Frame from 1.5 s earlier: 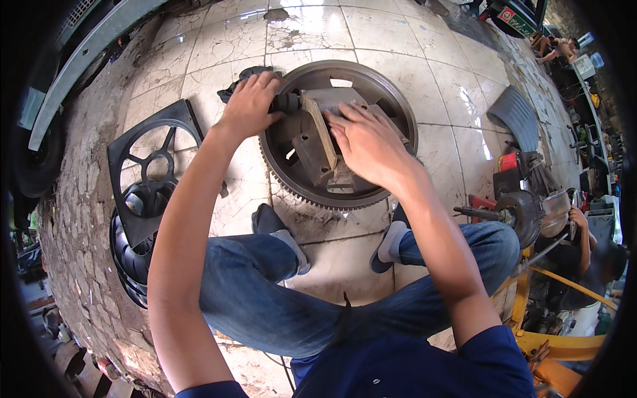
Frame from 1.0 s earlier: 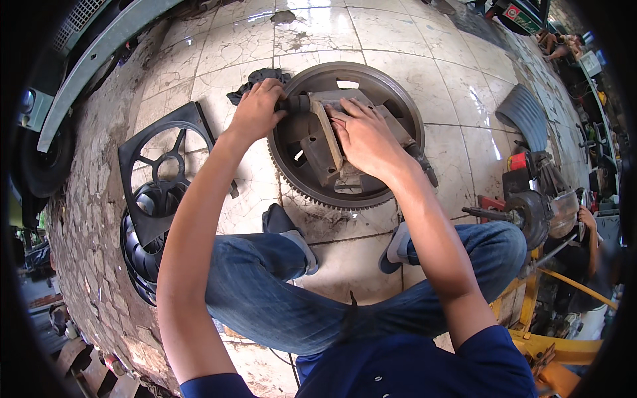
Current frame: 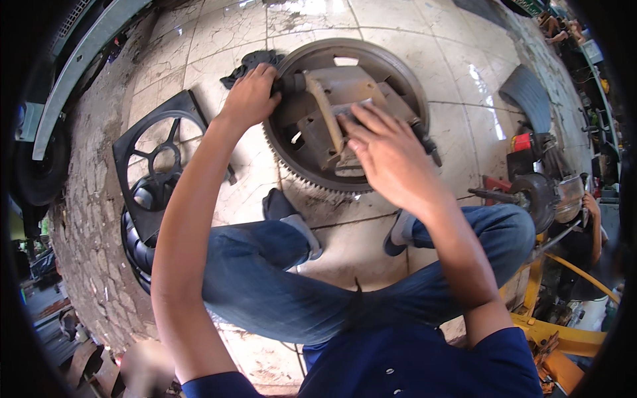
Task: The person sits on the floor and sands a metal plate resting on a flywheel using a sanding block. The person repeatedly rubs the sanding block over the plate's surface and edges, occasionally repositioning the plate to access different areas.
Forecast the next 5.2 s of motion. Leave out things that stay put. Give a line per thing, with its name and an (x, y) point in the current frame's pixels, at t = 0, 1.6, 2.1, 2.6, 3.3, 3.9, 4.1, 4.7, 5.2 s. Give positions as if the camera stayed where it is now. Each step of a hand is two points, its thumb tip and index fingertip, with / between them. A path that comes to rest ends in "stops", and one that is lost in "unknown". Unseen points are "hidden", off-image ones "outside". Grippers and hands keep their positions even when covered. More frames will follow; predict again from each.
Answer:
rusty metal bracket plate with rubber bushing: (338, 107) (345, 106) (352, 102) (360, 106) (354, 106) (350, 111) (350, 108) (339, 109) (358, 85)
folded red and grey sandpaper: (356, 111) (351, 102) (363, 120) (401, 74) (378, 61) (341, 72) (386, 56) (351, 87) (405, 76)
left hand: (276, 95)/(275, 76) (282, 99)/(278, 78) (281, 97)/(278, 76) (279, 98)/(276, 77) (279, 98)/(276, 75) (281, 96)/(277, 75) (277, 99)/(276, 78) (273, 96)/(276, 73) (277, 64)/(276, 45)
right hand: (356, 135)/(347, 115) (352, 122)/(343, 108) (378, 144)/(364, 119) (394, 88)/(395, 86) (367, 67)/(368, 67) (350, 74)/(340, 68) (384, 63)/(380, 56) (355, 109)/(345, 92) (407, 86)/(399, 75)

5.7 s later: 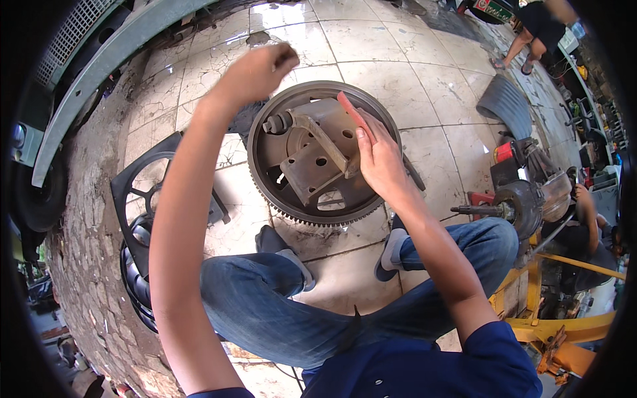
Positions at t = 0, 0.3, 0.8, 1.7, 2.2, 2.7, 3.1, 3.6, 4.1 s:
folded red and grey sandpaper: (351, 110) (348, 125) (347, 135) (356, 144) (358, 141) (372, 131) (354, 144) (381, 131) (376, 127)
left hand: (294, 63)/(289, 61) (305, 145)/(316, 118) (286, 142)/(300, 109) (265, 133)/(263, 116) (263, 130)/(261, 114) (263, 135)/(259, 117) (255, 128)/(255, 114) (243, 86)/(245, 72) (252, 65)/(254, 69)
right hand: (359, 129)/(358, 111) (353, 142)/(347, 122) (355, 156)/(348, 136) (364, 178)/(353, 155) (359, 177)/(351, 153) (363, 163)/(355, 142) (364, 166)/(352, 148) (384, 131)/(364, 125) (379, 130)/(360, 118)

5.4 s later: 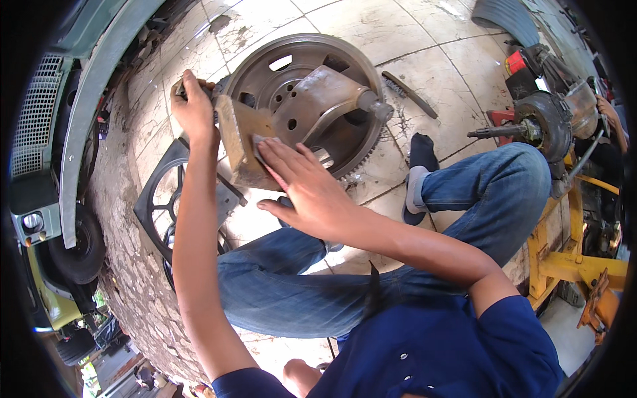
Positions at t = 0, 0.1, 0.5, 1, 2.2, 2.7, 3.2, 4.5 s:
rusty metal bracket plate with rubber bushing: (247, 141) (239, 143) (241, 137) (246, 137) (280, 130) (276, 136) (279, 132) (294, 137)
folded red and grey sandpaper: (264, 149) (252, 142) (247, 127) (248, 123) (276, 124) (280, 124) (295, 130) (330, 107)
left hand: (189, 69)/(197, 80) (186, 73)/(193, 81) (208, 80)/(194, 81) (227, 82)/(227, 74) (243, 96)/(254, 92) (212, 92)/(222, 89) (238, 106)/(238, 103) (253, 159)/(277, 118)
right hand: (263, 203)/(264, 144) (252, 200)/(255, 138) (246, 180)/(244, 121) (247, 181)/(241, 125) (315, 172)/(266, 139) (317, 183)/(274, 139) (324, 182)/(293, 147) (341, 117)/(330, 111)

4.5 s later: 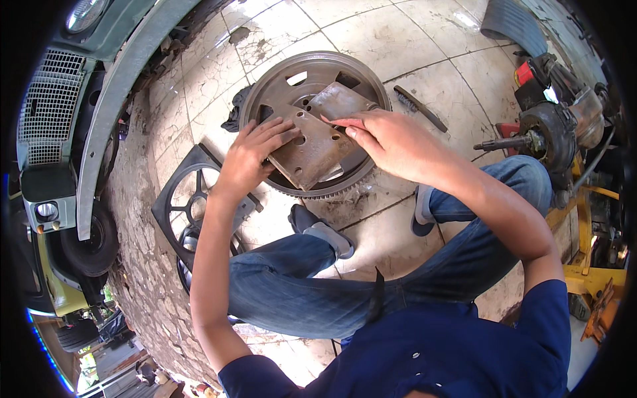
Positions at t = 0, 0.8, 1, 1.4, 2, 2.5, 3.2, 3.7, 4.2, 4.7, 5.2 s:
rusty metal bracket plate with rubber bushing: (309, 147) (307, 130) (302, 130) (307, 131) (316, 127) (314, 126) (315, 123) (314, 123) (316, 120) (320, 117) (322, 119)
folded red and grey sandpaper: (341, 121) (350, 99) (326, 128) (319, 138) (327, 126) (332, 117) (330, 123) (326, 127) (331, 122) (337, 116) (331, 117)
left hand: (271, 166)/(294, 129) (255, 120)/(257, 89) (261, 121)/(262, 105) (265, 141)/(272, 122) (277, 130)/(274, 122) (275, 136)/(274, 125) (260, 149)/(257, 115) (259, 149)/(258, 116) (260, 149)/(258, 119) (267, 146)/(262, 121) (265, 147)/(262, 123)
right hand: (351, 131)/(342, 124) (358, 107)/(343, 99) (338, 149)/(318, 130) (340, 169)/(323, 154) (346, 152)/(328, 138) (349, 147)/(334, 132) (350, 148)/(335, 129) (345, 154)/(334, 136) (350, 151)/(338, 131) (357, 141)/(342, 126) (351, 145)/(338, 130)

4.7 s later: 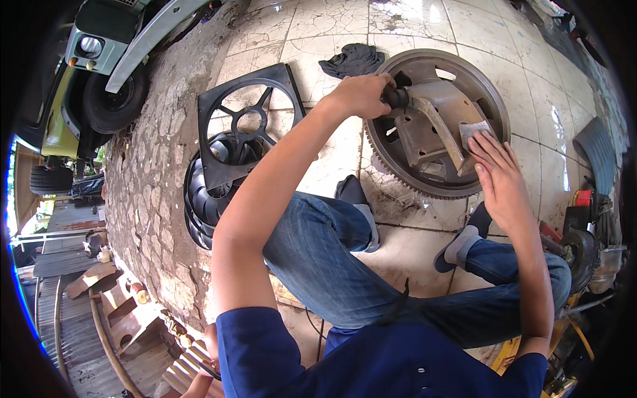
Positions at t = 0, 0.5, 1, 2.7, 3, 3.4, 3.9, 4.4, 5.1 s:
folded red and grey sandpaper: (476, 133) (472, 131) (466, 134) (464, 125) (465, 121) (460, 118) (466, 129) (462, 117) (470, 99)
right hand: (479, 165)/(472, 144) (474, 165)/(468, 145) (470, 167)/(465, 145) (467, 151)/(462, 132) (466, 145)/(462, 125) (462, 146)/(459, 123) (466, 151)/(465, 129) (461, 145)/(460, 124) (472, 116)/(468, 106)

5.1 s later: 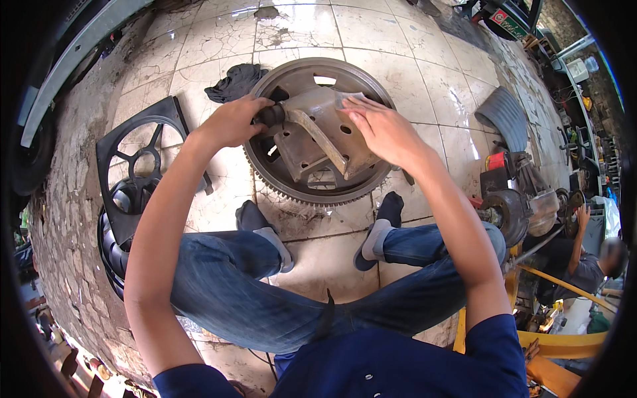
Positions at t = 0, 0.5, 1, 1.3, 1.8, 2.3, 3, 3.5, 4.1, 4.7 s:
folded red and grey sandpaper: (348, 100) (351, 100) (350, 114) (352, 120) (347, 123) (350, 126) (350, 127) (347, 126) stops
right hand: (352, 117)/(348, 108) (350, 114)/(348, 104) (358, 135)/(353, 119) (359, 143)/(355, 129) (352, 151)/(344, 126) (353, 152)/(344, 129) (350, 150)/(344, 128) (349, 150)/(344, 132) stops

